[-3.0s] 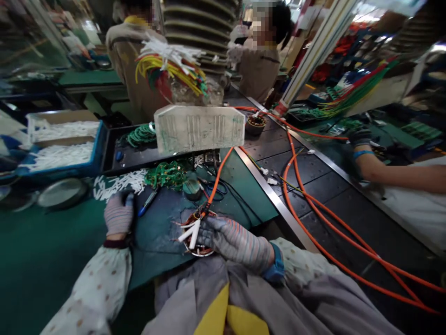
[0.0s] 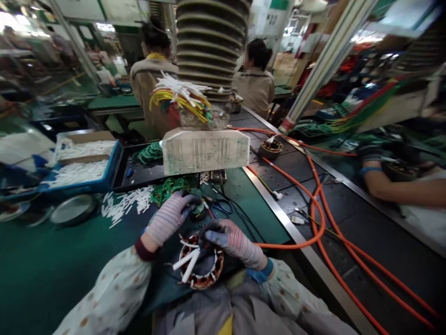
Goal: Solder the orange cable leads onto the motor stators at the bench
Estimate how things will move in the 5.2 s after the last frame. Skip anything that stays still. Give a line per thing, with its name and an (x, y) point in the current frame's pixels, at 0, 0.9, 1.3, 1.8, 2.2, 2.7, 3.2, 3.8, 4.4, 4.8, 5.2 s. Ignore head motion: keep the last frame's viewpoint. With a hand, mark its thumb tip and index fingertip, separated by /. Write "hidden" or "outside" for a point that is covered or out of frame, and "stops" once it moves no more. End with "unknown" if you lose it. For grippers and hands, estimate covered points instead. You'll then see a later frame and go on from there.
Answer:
copper-wound stator with orange cable: (201, 262) (205, 263) (199, 263) (195, 263) (195, 261) (206, 258) (200, 243) stops
black soldering iron: (218, 181) (218, 181) (218, 181) (218, 181) (218, 181) (218, 181) (218, 181) (218, 181) (218, 181) (218, 181) (231, 176)
short white insulating sleeve: hidden hidden hidden (186, 211) (193, 216) hidden hidden (197, 227) stops
left hand: (191, 205)/(196, 202) (192, 226)/(193, 228) (179, 215)/(184, 214) (192, 214)/(190, 210) (197, 218)/(196, 214) (210, 250)/(211, 248) (203, 231)/(204, 225) (196, 209)/(199, 202) (197, 208)/(199, 202) (190, 212)/(196, 205) (203, 217)/(199, 220)
right hand: (203, 236)/(201, 239) (193, 237)/(197, 240) (194, 228)/(197, 232) (197, 227)/(197, 228) (196, 227)/(201, 232) (218, 279)/(212, 279) (215, 217)/(217, 211) (215, 209)/(217, 203) (219, 222)/(217, 217) (223, 209)/(221, 207) (223, 176)/(219, 183)

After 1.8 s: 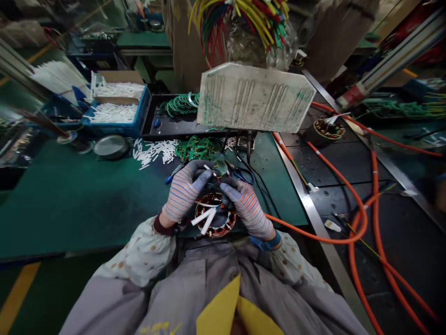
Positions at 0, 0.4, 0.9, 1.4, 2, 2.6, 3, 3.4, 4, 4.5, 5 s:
copper-wound stator with orange cable: (215, 214) (216, 213) (220, 214) (219, 200) stops
black soldering iron: (249, 145) (249, 145) (249, 145) (249, 145) (249, 145) (249, 145) (249, 145) (266, 141) (240, 183) (241, 181) (244, 199)
small red-handled brush: (230, 174) (230, 174) (230, 174) (230, 174) (230, 165) (228, 176) (232, 170) stops
short white insulating sleeve: (208, 168) (213, 175) hidden hidden (216, 186) stops
left hand: (215, 171)/(212, 168) (220, 176)/(218, 173) (226, 208)/(226, 207) (222, 191)/(222, 186) (216, 170)/(220, 164) (217, 169)/(220, 164) (211, 170)/(218, 166) (224, 177)/(218, 180) (221, 177)/(217, 178) (221, 175)/(219, 175) (217, 175)/(215, 176)
right hand: (217, 185)/(216, 187) (217, 184)/(220, 191) (226, 232)/(221, 231) (233, 181)/(235, 177) (234, 174)/(236, 170) (236, 187)/(235, 182) (244, 176)/(241, 174) (251, 142)/(243, 150) (232, 181)/(223, 170) (234, 181)/(226, 178) (232, 210)/(231, 206)

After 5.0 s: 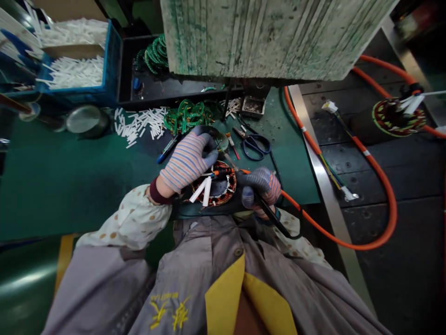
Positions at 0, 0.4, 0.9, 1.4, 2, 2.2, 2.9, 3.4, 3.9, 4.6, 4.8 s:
black soldering iron: (247, 181) (246, 180) (242, 168) (235, 157) (245, 179) (245, 178) (235, 152) (234, 151) (247, 173) (249, 168) (248, 169)
left hand: (214, 152)/(212, 152) (213, 152)/(211, 150) (215, 149)/(210, 150) (214, 149)/(210, 152) (214, 147)/(210, 146) (213, 146)/(211, 146) (215, 146)/(211, 147) (217, 144)/(212, 145) (214, 146)/(210, 146) (215, 141)/(210, 144) (211, 143)/(206, 143)
right hand: (233, 188)/(232, 184) (236, 183)/(231, 179) (233, 169)/(222, 158) (227, 155)/(218, 143) (235, 187)/(230, 182) (231, 185)/(228, 181) (229, 154)/(223, 143) (230, 152)/(222, 144) (238, 182)/(229, 178) (243, 173)/(235, 171) (241, 173)/(233, 172)

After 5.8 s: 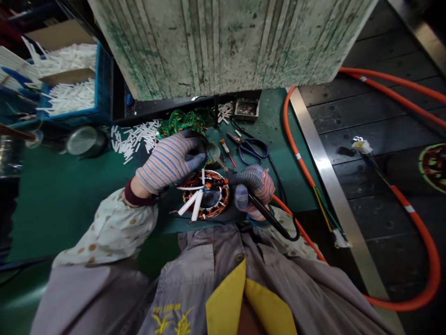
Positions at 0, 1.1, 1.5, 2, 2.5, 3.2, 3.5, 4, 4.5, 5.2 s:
copper-wound stator with orange cable: (208, 195) (208, 195) (208, 195) (208, 195) (208, 195) (204, 198) (218, 203) (216, 186) (364, 138) outside
black soldering iron: (240, 185) (242, 186) (242, 186) (284, 132) (243, 115) stops
blue marker pen: hidden hidden hidden hidden hidden (161, 163) (172, 182) (173, 162) (156, 162) (156, 162)
short white insulating sleeve: (203, 176) (203, 176) (203, 176) (203, 176) (203, 176) (211, 174) (223, 180) (223, 151) hidden hidden
left hand: (204, 154)/(201, 154) (205, 156)/(201, 158) (204, 155)/(200, 156) (205, 153)/(201, 155) (202, 156)/(200, 157) (157, 166)/(156, 157) (173, 181)/(181, 170) (157, 177)/(163, 162) (141, 150)/(153, 141) (134, 149)/(141, 146)
right hand: (234, 184)/(228, 183) (233, 187)/(228, 186) (234, 185)/(229, 185) (276, 131)/(269, 121) unknown

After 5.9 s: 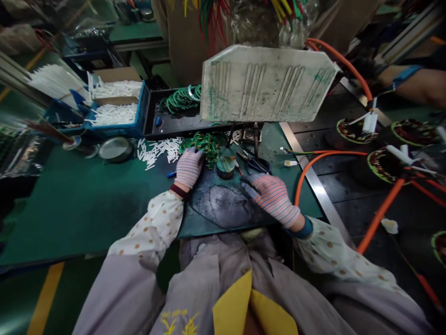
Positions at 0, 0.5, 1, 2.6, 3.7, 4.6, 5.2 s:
copper-wound stator with orange cable: (354, 75) (354, 75) (354, 75) (327, 140) (215, 209) (215, 209) (222, 208)
small red-handled brush: (238, 167) (230, 161) hidden (239, 166) stops
left hand: (201, 157)/(205, 156) (212, 158)/(222, 154) (214, 153)/(217, 152) (171, 177)/(183, 167) (177, 185)/(178, 183) (225, 185)/(223, 184) (215, 169)/(215, 165)
right hand: (245, 185)/(245, 181) (226, 167)/(229, 161) (215, 162)/(223, 158) (306, 146)/(318, 152) (251, 217)/(241, 206) (230, 198)/(221, 190) (225, 181)/(225, 184)

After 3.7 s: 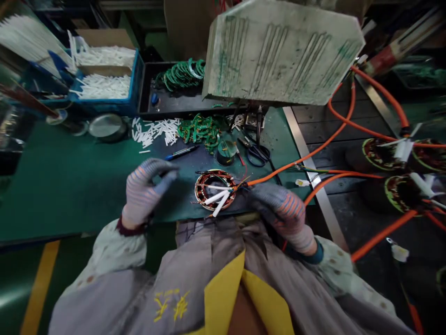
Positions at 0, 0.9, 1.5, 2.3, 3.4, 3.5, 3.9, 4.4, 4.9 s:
copper-wound stator with orange cable: (215, 190) (218, 188) (224, 186) (234, 185) (222, 176) (221, 176) (231, 173) stops
black soldering iron: (259, 122) (259, 122) (259, 122) (259, 122) (259, 122) (259, 122) (259, 122) (264, 147) (246, 167)
small red-handled brush: (239, 154) (239, 154) (239, 154) (239, 154) (237, 158) (239, 163) (248, 154) (248, 154) hidden
left hand: (175, 165)/(175, 164) (226, 167)/(223, 167) (216, 150)/(216, 146) (239, 159)/(226, 160) (222, 142)/(224, 141) (221, 141)/(223, 140) (226, 155)/(232, 153) (239, 154)/(228, 157) (235, 153)/(229, 158)
right hand: (248, 200)/(238, 190) (230, 180)/(221, 173) (227, 162)/(225, 166) (231, 171)/(224, 171) (236, 166)/(231, 160) (237, 170)/(233, 165) (254, 140)/(248, 140) (247, 144)/(242, 140) (241, 159)/(232, 151)

